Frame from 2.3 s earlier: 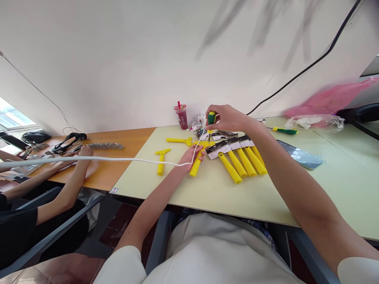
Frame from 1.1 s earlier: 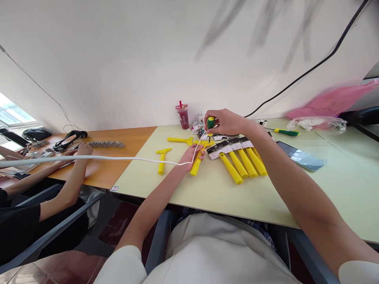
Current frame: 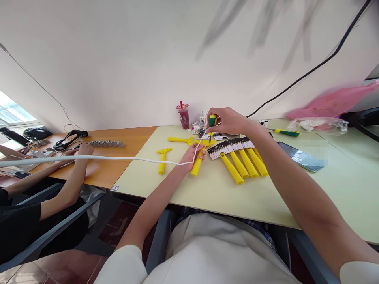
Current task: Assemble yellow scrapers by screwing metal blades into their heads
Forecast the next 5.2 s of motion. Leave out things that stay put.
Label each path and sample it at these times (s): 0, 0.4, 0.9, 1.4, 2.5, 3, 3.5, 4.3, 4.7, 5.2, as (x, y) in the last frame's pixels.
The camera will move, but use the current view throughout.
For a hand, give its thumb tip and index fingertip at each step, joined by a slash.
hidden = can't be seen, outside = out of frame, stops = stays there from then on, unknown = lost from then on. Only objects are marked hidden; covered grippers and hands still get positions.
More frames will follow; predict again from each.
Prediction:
right hand: (207, 132)/(210, 124) (206, 131)/(212, 123) (208, 127)/(214, 120) (208, 126)/(216, 118) (211, 133)/(208, 130) stops

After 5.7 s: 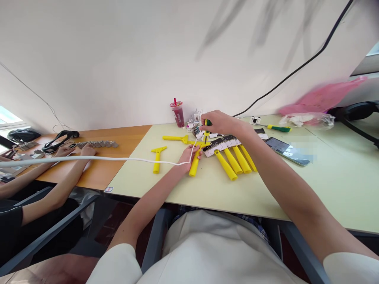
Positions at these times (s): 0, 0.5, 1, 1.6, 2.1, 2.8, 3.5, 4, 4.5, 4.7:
green and yellow screwdriver: (207, 129) (208, 129) (209, 129) (210, 126) (216, 117) (242, 69) (248, 63) (223, 108) (201, 125) (203, 120)
yellow scraper: (195, 159) (195, 160) (195, 160) (195, 159) (203, 155) (207, 89) (182, 85) (186, 79) (173, 79) (170, 77)
left hand: (202, 146)/(195, 146) (202, 146)/(194, 146) (203, 146)/(195, 146) (205, 144)/(196, 145) (212, 139)/(203, 140) (211, 76)/(205, 79) (186, 75)/(180, 78) (194, 81)/(199, 85) (179, 75)/(170, 68) (172, 69)/(160, 65)
right hand: (201, 129)/(204, 128) (203, 131)/(207, 128) (204, 131)/(209, 130) (202, 131)/(211, 127) (206, 123)/(217, 119) (239, 67)/(240, 73) (243, 57)/(258, 64) (213, 107)/(218, 111) (202, 132)/(202, 127) (204, 130)/(205, 126)

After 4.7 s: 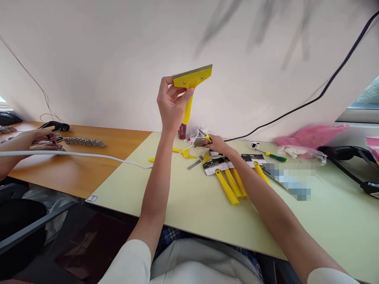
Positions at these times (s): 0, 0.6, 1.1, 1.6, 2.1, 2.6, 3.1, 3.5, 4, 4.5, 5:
green and yellow screwdriver: (207, 137) (241, 125) (236, 125) (228, 130) (227, 129) (225, 130) (228, 129) (231, 124) (233, 122) (239, 120) (242, 119)
yellow scraper: (190, 93) (208, 112) (216, 120) (213, 126) (212, 130) (214, 140) (217, 146) (219, 153) (219, 152) (223, 155) (225, 156)
black and white packaging card: (201, 142) (231, 149) (226, 149) (221, 153) (221, 146) (218, 149) (215, 142) (220, 136) (222, 135) (225, 136) (226, 134)
left hand: (195, 86)/(182, 80) (209, 96)/(195, 90) (220, 103)/(210, 101) (216, 108)/(208, 108) (213, 114)/(209, 112) (214, 125)/(213, 123) (221, 129)/(216, 128) (218, 132)/(218, 131) (213, 134)/(217, 134) (226, 129)/(219, 134) (228, 140)/(228, 135)
right hand: (207, 146)/(208, 143) (228, 143)/(241, 139) (228, 140)/(233, 140) (223, 143)/(228, 142) (222, 135)/(233, 137) (221, 135)/(230, 137) (225, 133)/(232, 137) (228, 129)/(232, 132) (228, 128)/(234, 130) (231, 129)/(237, 130) (227, 129)/(239, 131)

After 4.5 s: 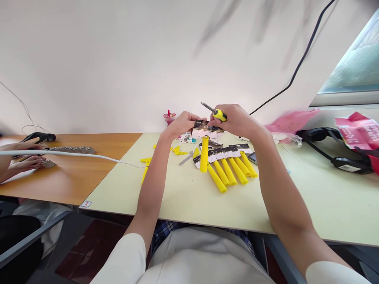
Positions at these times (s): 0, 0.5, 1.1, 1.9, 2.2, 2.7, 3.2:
green and yellow screwdriver: (217, 114) (219, 112) (221, 113) (201, 142) (209, 136) (204, 130) (228, 153)
yellow scraper: (205, 148) (205, 148) (200, 145) (205, 178) stops
black and white packaging card: (207, 130) (207, 128) (201, 127) (196, 160) (195, 164) stops
yellow scraper: (172, 150) (172, 150) (172, 150) (172, 150) (172, 150) (173, 147) (182, 134)
left hand: (207, 123)/(201, 128) (208, 133)/(209, 129) (204, 132)/(202, 125) (194, 161)/(193, 157) (189, 157)/(186, 154) (173, 152)/(181, 145) (175, 152)/(180, 149)
right hand: (212, 123)/(217, 123) (207, 123)/(218, 124) (210, 126)/(219, 125) (201, 157)/(207, 149) (205, 152)/(213, 144) (201, 142)/(209, 139) (215, 153)/(227, 163)

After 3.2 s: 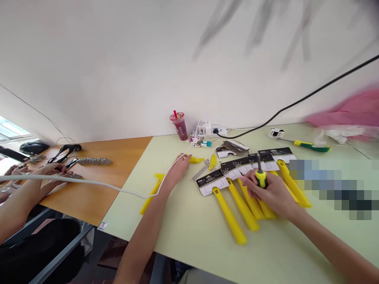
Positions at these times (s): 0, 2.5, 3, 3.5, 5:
green and yellow screwdriver: (261, 176) (265, 180) (260, 181) (259, 177) (248, 184)
yellow scraper: (188, 159) hidden hidden (283, 271) outside
metal scraper blade: (200, 173) (200, 173) (200, 173) (200, 173) (209, 168)
right hand: (238, 178)/(258, 187) (246, 179)/(251, 182) (239, 186)/(252, 185) (237, 183)/(252, 183) (229, 193)/(247, 192)

